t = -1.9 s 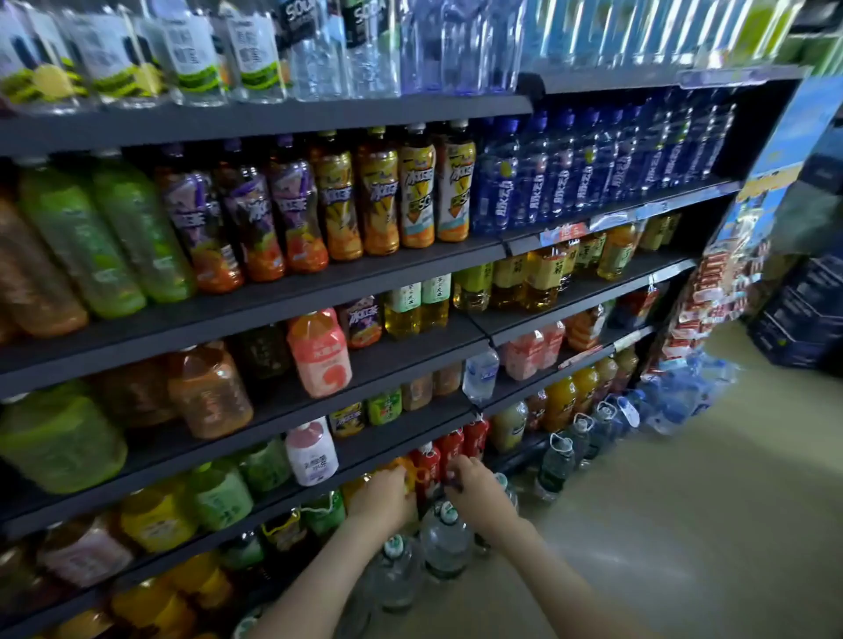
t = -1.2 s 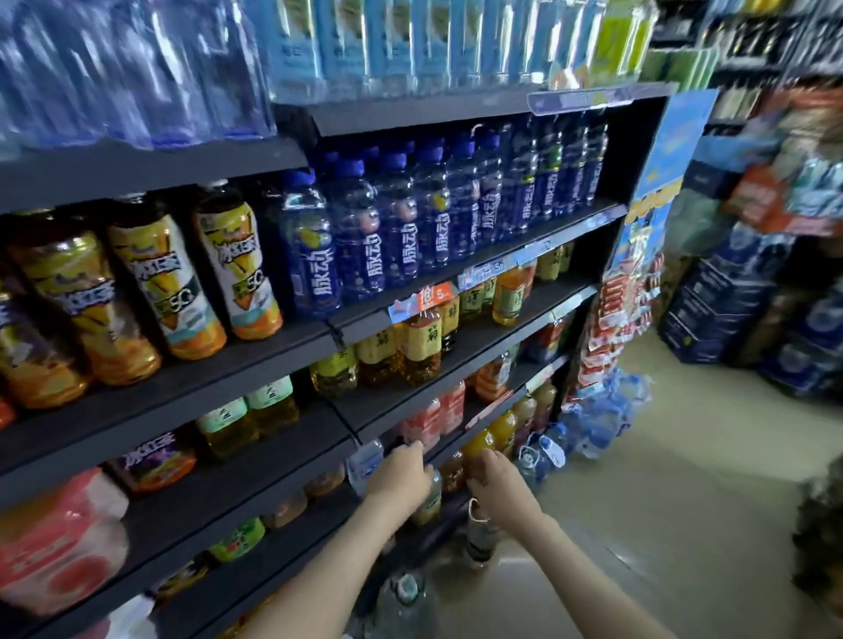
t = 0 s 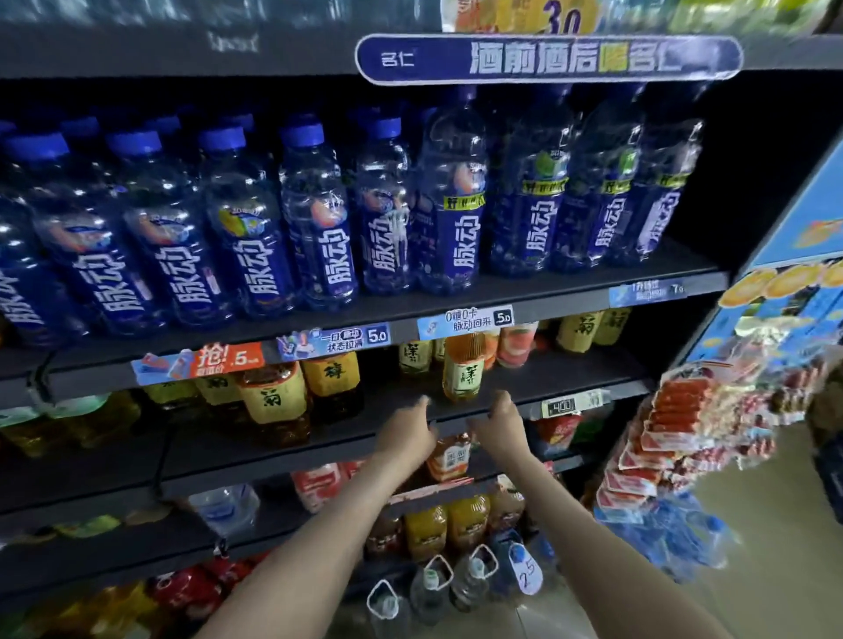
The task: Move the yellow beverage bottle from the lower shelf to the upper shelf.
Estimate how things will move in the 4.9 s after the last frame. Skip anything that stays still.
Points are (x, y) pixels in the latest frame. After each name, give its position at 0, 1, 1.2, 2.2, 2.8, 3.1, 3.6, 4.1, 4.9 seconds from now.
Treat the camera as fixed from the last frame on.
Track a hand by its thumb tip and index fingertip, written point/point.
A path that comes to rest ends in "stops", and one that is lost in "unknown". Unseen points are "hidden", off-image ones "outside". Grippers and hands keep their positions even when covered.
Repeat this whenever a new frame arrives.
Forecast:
jasmine tea bottle with pale green label: (462, 368) (462, 368) (461, 360) (454, 347) (452, 348) (456, 354) stops
chrysanthemum tea bottle with pale yellow label: (274, 402) (274, 402) (274, 402) (274, 402) (274, 402) (274, 402) (275, 392) (287, 377) (284, 369)
dark plum drink bottle with yellow label: (333, 383) (333, 383) (333, 383) (333, 383) (333, 383) (333, 383) (334, 375) (343, 366) (336, 364)
left hand: (434, 418)/(427, 397) (478, 417)/(467, 389) (461, 402)/(450, 380) (436, 362)/(398, 351) (437, 379)/(395, 363) (367, 423)/(338, 412) (293, 429)/(256, 386) (301, 410)/(264, 370) (301, 398)/(262, 362)
right hand: (474, 419)/(489, 398) (481, 387)/(488, 369) (477, 378)/(479, 369) (444, 376)/(470, 347) (444, 371)/(474, 346) (402, 414)/(418, 391) (312, 393)/(360, 355) (316, 381)/(367, 350) (315, 392)/(366, 351)

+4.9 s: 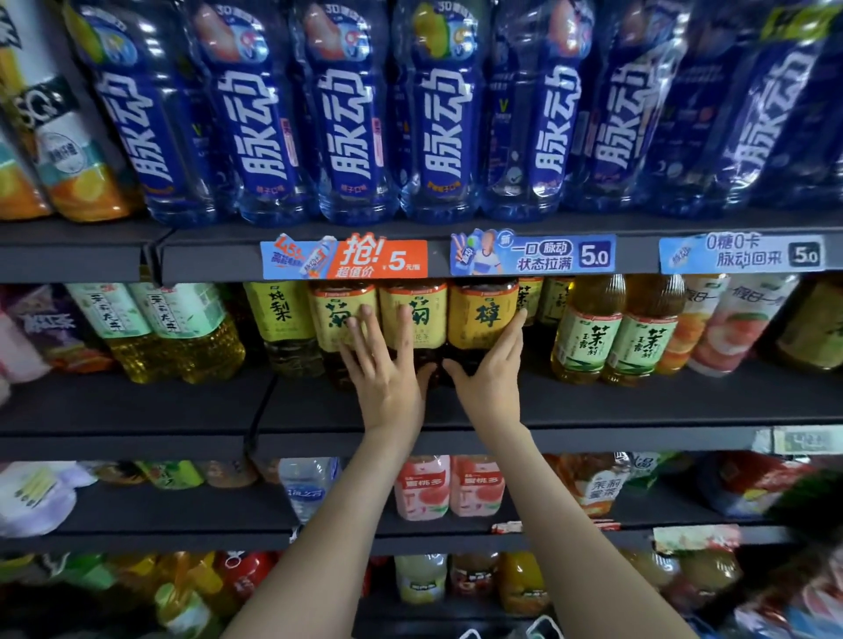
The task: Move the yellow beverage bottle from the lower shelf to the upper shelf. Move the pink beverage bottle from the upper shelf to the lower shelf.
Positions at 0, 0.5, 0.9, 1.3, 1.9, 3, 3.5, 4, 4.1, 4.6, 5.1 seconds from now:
left hand: (426, 365)/(392, 305) (295, 371)/(240, 315) (319, 363)/(265, 311) (321, 359)/(280, 305) (244, 424)/(189, 337) (147, 372)/(68, 300) (135, 364)/(75, 299) outside outside outside outside
right hand: (447, 358)/(522, 313) (324, 380)/(363, 311) (324, 364)/(347, 304) (333, 365)/(339, 306) (258, 403)/(295, 340) (163, 369)/(174, 317) (170, 360)/(184, 313) outside outside outside outside

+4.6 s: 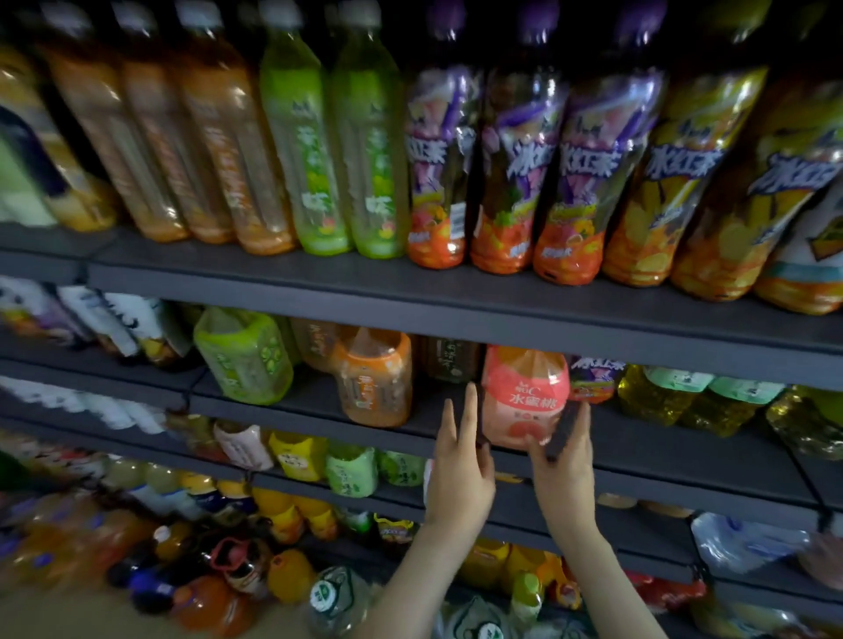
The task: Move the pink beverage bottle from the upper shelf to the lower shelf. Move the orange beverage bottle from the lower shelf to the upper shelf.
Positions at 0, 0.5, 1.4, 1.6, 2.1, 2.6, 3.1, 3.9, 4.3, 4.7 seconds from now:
white and yellow sparkling water bottle: hidden (148, 327) (148, 327) (148, 327) (148, 327) (148, 327) (144, 328) (177, 318) (147, 320) (113, 322)
white and yellow sparkling water bottle: hidden (103, 322) (103, 322) (103, 322) (103, 322) (103, 322) (103, 322) (119, 309) (108, 324) (108, 324)
yellow milk tea bottle with navy label: hidden (39, 134) (39, 134) (39, 134) (39, 134) (39, 134) (39, 134) (39, 134) (39, 134) (57, 147)
left hand: (485, 438)/(468, 381) (288, 419)/(221, 370) (272, 374)/(215, 324) (271, 373)/(212, 321) (151, 401)/(73, 344) outside (47, 342)/(57, 322) (132, 337)/(111, 313) outside outside
right hand: (530, 439)/(581, 400) (366, 434)/(433, 391) (339, 379)/(414, 362) (334, 379)/(402, 356) (215, 403)/(289, 366) (42, 360)/(103, 328) (99, 351)/(150, 339) (143, 343)/(185, 323) outside (31, 211)/(38, 126)

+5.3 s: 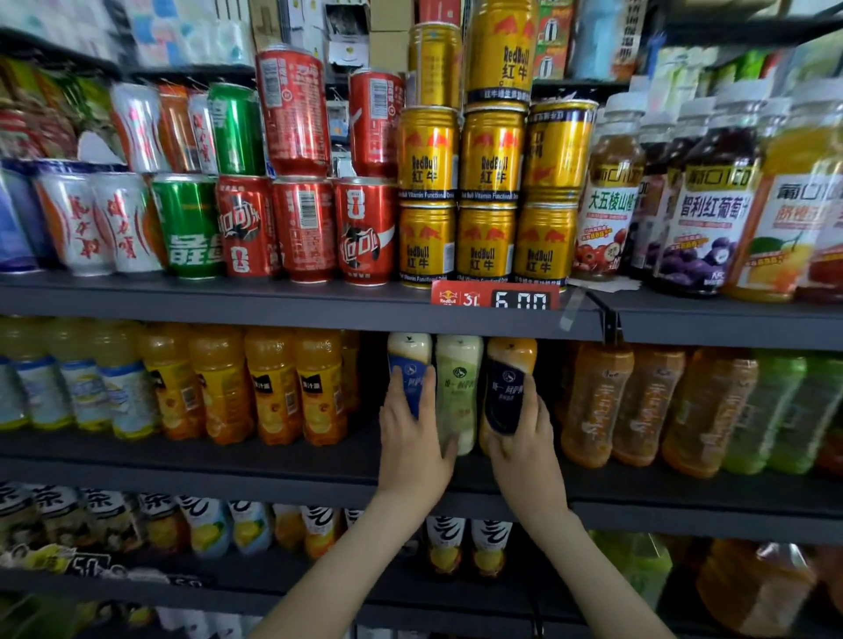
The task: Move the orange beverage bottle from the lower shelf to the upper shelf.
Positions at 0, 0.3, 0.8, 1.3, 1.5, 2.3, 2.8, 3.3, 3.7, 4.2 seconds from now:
left hand: (459, 434)/(427, 363) (455, 319)/(456, 270) (451, 229)/(422, 140) (444, 233)/(424, 149) (418, 244)/(407, 180) (232, 356)/(201, 311) (170, 434)/(142, 397) (170, 430)/(130, 375) (149, 418)/(109, 370) (144, 427)/(101, 379)
right hand: (487, 432)/(527, 378) (511, 345)/(502, 317) (520, 253)/(581, 148) (525, 251)/(582, 147) (525, 232)/(588, 150) (291, 392)/(282, 348) (221, 440)/(248, 399) (198, 422)/(244, 384) (216, 416)/(248, 372) (209, 437)/(235, 382)

